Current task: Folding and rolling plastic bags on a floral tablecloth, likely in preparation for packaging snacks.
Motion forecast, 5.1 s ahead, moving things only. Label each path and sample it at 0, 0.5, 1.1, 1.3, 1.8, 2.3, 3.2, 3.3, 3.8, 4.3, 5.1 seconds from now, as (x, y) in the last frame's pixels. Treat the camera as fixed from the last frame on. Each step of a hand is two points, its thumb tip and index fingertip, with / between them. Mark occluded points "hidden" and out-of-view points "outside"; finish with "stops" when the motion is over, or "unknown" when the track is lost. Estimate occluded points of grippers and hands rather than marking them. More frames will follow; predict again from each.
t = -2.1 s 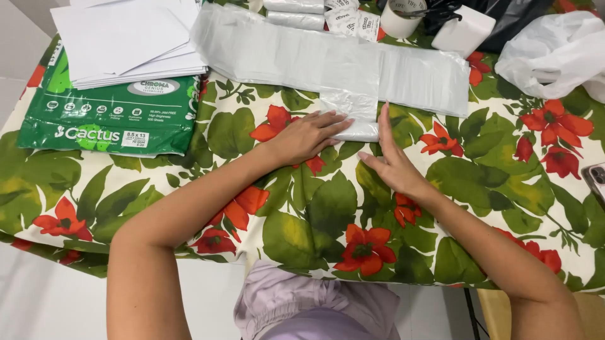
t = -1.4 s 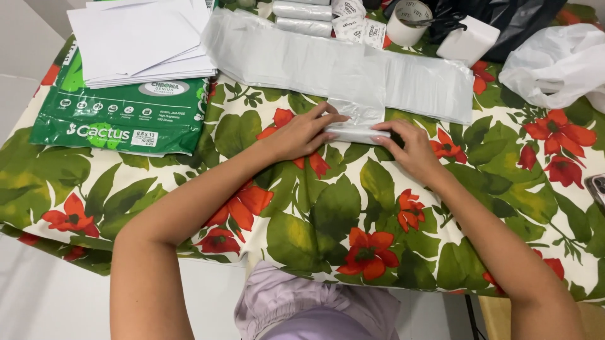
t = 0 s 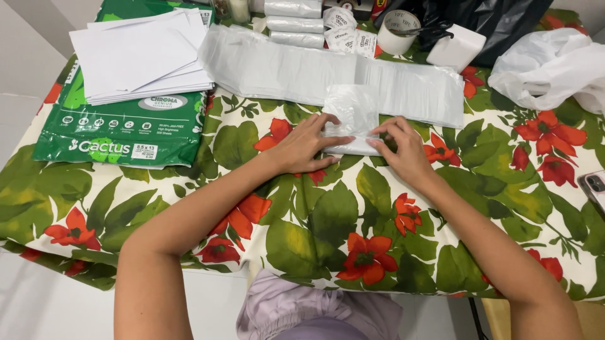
left hand: (336, 160)/(350, 140) (316, 148)/(347, 139) (325, 162)/(348, 140) (330, 165)/(348, 140) (332, 152)/(345, 138) (335, 146)/(347, 138) (335, 149)/(347, 141) (338, 156)/(347, 140) (333, 145)/(347, 138) (334, 153)/(345, 139) (339, 158)/(348, 140)
right hand: (371, 144)/(373, 135) (367, 157)/(365, 139) (376, 160)/(377, 132) (379, 164)/(377, 136) (371, 155)/(372, 141) (378, 145)/(381, 139) (374, 146)/(374, 139) (375, 145)/(372, 140) (377, 148)/(379, 140) (368, 157)/(370, 140) (369, 152)/(367, 137)

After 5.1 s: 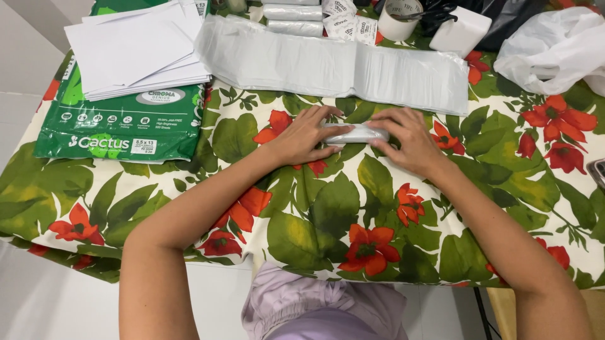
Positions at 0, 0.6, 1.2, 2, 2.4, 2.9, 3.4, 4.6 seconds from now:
roll of translucent plastic bags: (356, 134) (358, 137) (358, 138) (360, 143) (365, 153) (364, 149) (359, 145) (361, 137)
left hand: (339, 149)/(349, 130) (338, 134)/(348, 117) (339, 132)/(346, 122) (342, 147)/(349, 126) (339, 150)/(352, 141) (338, 148)/(352, 143) (341, 153)/(349, 141) (345, 147)/(361, 135)
right hand: (370, 142)/(367, 127) (376, 144)/(371, 107) (370, 145)/(365, 122) (377, 145)/(371, 126) (386, 132)/(361, 134) (377, 145)/(365, 129) (370, 139)/(365, 132) (369, 139)/(366, 128)

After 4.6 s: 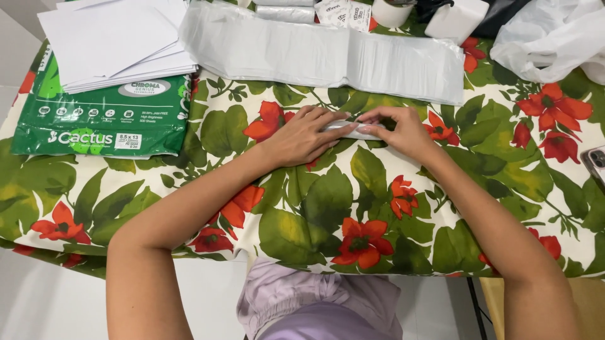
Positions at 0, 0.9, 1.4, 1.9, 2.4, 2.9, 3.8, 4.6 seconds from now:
roll of translucent plastic bags: (353, 129) (347, 128) (368, 128) (410, 149) (410, 146) (390, 95) (405, 105) (479, 59)
left hand: (336, 140)/(353, 128) (335, 143)/(341, 126) (345, 132)/(350, 118) (379, 137)/(390, 133) (392, 134)/(396, 134) (365, 121)/(367, 57) (368, 244)/(379, 222) (343, 291)/(358, 280)
right hand: (361, 132)/(359, 120) (366, 138)/(357, 125) (385, 136)/(371, 117) (400, 118)/(365, 149) (403, 130)/(386, 139) (398, 109)/(400, 89) (406, 110)/(410, 100) (486, 56)/(474, 53)

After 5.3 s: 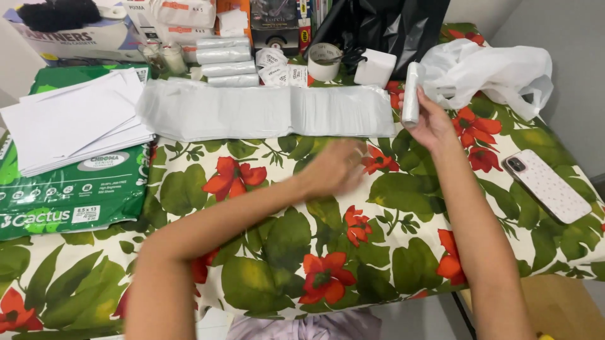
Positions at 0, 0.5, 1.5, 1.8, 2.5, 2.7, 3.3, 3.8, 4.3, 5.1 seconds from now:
roll of translucent plastic bags: (411, 93) (415, 95) (402, 102) (400, 121) (363, 204) (361, 209) (405, 171) (373, 176) (339, 158) (364, 161)
long flat translucent plastic bag: hidden (265, 112) (272, 112) (276, 112) (281, 113) (279, 110) (331, 92) (312, 112) stops
left hand: (362, 175)/(365, 169) (380, 120)/(368, 118) (349, 135)/(362, 156) (301, 110)/(276, 119) (250, 69)/(254, 63) (262, 65)/(262, 63) (317, 68)/(308, 70) (338, 185)/(346, 158) (337, 168)/(334, 154) (368, 171)/(369, 147)
right hand: (420, 89)/(406, 88) (423, 91)/(412, 90) (403, 98)/(394, 100) (403, 120)/(391, 117) (361, 199)/(350, 195) (363, 207)/(353, 204) (409, 172)/(396, 164) (372, 184)/(377, 174) (351, 179)/(352, 157) (370, 158)/(377, 151)

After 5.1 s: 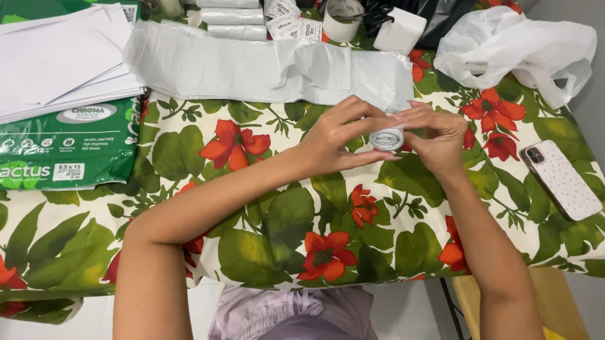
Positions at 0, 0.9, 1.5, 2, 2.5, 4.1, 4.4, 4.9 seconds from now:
roll of translucent plastic bags: (387, 138) (437, 79) (366, 156) (348, 207) (347, 211) (347, 161) (368, 122) (341, 139)
long flat translucent plastic bag: (338, 74) (343, 80) (309, 135) (316, 138) (326, 103) hidden (312, 117) (313, 113)
left hand: (393, 149)/(400, 123) (379, 168)/(378, 123) (306, 234)/(317, 211) (299, 116)/(307, 106) (316, 19)/(313, 5) unknown
right hand: (390, 134)/(399, 127) (442, 83)/(450, 76) (370, 157)/(370, 149) (349, 206)/(341, 200) (349, 209)/(343, 205) (350, 155)/(345, 147) (375, 117)/(370, 115) (348, 133)/(341, 131)

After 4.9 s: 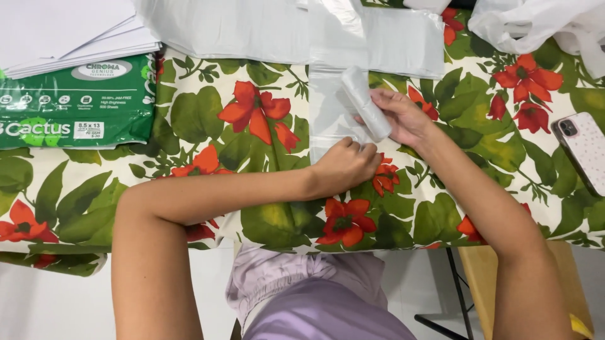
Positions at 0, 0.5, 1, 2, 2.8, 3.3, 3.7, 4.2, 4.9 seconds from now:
roll of translucent plastic bags: (365, 104) (349, 135) (345, 151) (344, 165) (349, 160) (349, 154) (347, 154) (344, 151) (336, 143)
left hand: (362, 164)/(368, 160) (380, 210)/(377, 168) (330, 116)/(346, 95) (339, 173)/(340, 157) (342, 182)/(338, 166) (343, 161)/(340, 157) (347, 165)/(344, 150) (336, 162)/(345, 152) (329, 160)/(344, 137)
right hand: (373, 97)/(366, 96) (352, 133)/(347, 114) (345, 147)/(345, 140) (345, 157)/(341, 149) (344, 149)/(339, 141) (355, 152)/(357, 142) (360, 160)/(366, 156) (360, 153)/(366, 149) (357, 153)/(356, 146)

